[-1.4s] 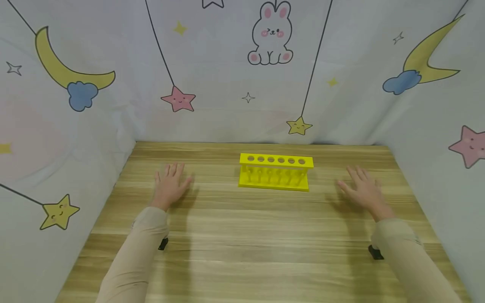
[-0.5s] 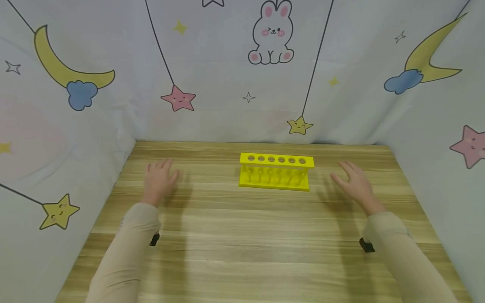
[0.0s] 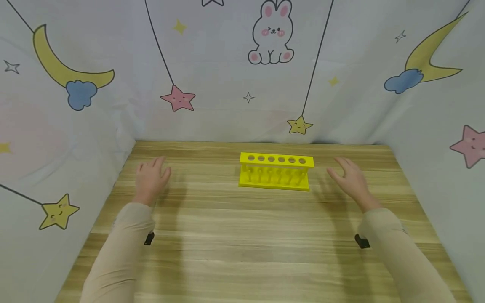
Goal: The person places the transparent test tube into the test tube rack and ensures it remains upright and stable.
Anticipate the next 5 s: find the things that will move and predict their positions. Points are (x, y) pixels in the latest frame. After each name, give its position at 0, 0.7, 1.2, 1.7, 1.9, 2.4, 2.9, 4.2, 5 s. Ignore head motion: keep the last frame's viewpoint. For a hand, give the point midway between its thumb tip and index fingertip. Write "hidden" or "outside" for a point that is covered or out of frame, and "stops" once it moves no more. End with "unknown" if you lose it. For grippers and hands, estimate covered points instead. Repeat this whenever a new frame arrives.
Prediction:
left hand: (164, 162) (155, 159) (156, 166) (154, 170) (154, 171) (153, 173) stops
right hand: (325, 163) (318, 158) (316, 155) (312, 156) (310, 156) (306, 155) (303, 155) stops

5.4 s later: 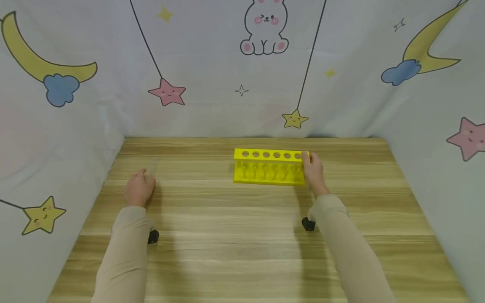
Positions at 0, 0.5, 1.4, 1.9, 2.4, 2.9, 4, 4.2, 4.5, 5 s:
transparent test tube: (151, 171) (151, 171) (151, 172) (151, 172) (151, 171) (148, 169) (141, 161) (142, 158) (142, 155) (140, 151)
left hand: (147, 173) (147, 175) (147, 176) (147, 176) (146, 176) (143, 173) (139, 164) (140, 161) (140, 160) (140, 155)

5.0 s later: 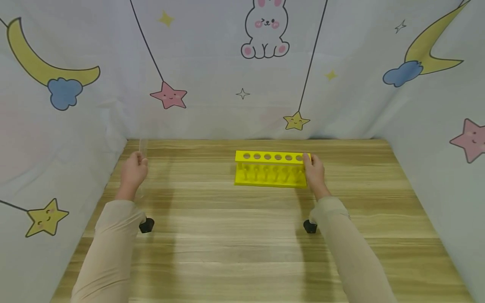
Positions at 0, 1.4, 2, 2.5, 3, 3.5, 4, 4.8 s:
transparent test tube: (142, 153) (138, 151) (140, 150) (145, 149) (150, 148) (156, 147) (163, 145) (176, 144)
left hand: (142, 158) (141, 156) (144, 155) (150, 153) (155, 153) (161, 152) (169, 149) (180, 148)

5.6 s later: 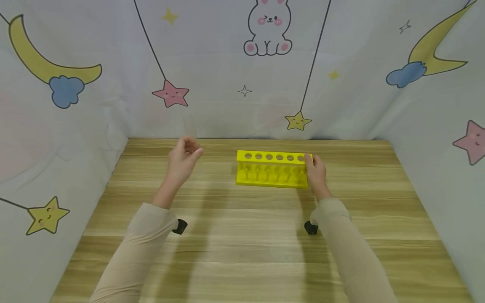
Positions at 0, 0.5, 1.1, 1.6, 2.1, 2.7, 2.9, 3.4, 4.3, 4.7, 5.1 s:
transparent test tube: (192, 141) (197, 141) (204, 141) (211, 140) (218, 138) (223, 135) (226, 133) (230, 129) (241, 126) (245, 126) (247, 126)
left hand: (196, 147) (201, 147) (207, 146) (215, 145) (220, 143) (224, 138) (226, 136) (230, 132) (242, 127) (246, 126) (247, 127)

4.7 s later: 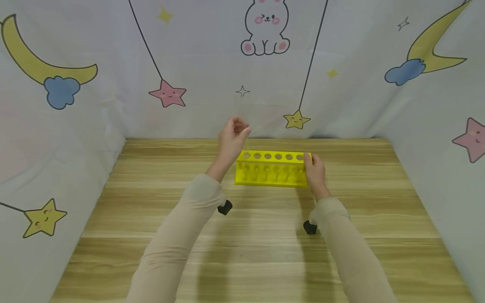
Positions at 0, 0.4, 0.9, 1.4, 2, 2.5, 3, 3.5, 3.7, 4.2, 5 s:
transparent test tube: (243, 125) (245, 125) (246, 128) (246, 130) (246, 133) (246, 136) (246, 139) (246, 141) (246, 143) (247, 145) (247, 147)
left hand: (244, 126) (245, 126) (247, 128) (246, 131) (247, 134) (246, 136) (246, 138) (246, 141) (246, 142) (247, 144) (246, 148)

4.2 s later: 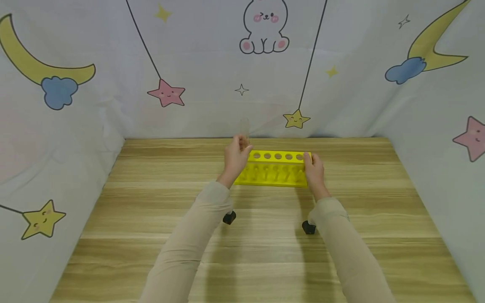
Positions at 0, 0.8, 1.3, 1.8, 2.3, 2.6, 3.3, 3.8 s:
left hand: (246, 144) (245, 148) (246, 148) (246, 148) (245, 146) (244, 145) (237, 152) (225, 157)
right hand: (300, 156) (299, 156) (300, 156) (300, 156) (300, 156) (299, 155) (306, 151) (313, 156)

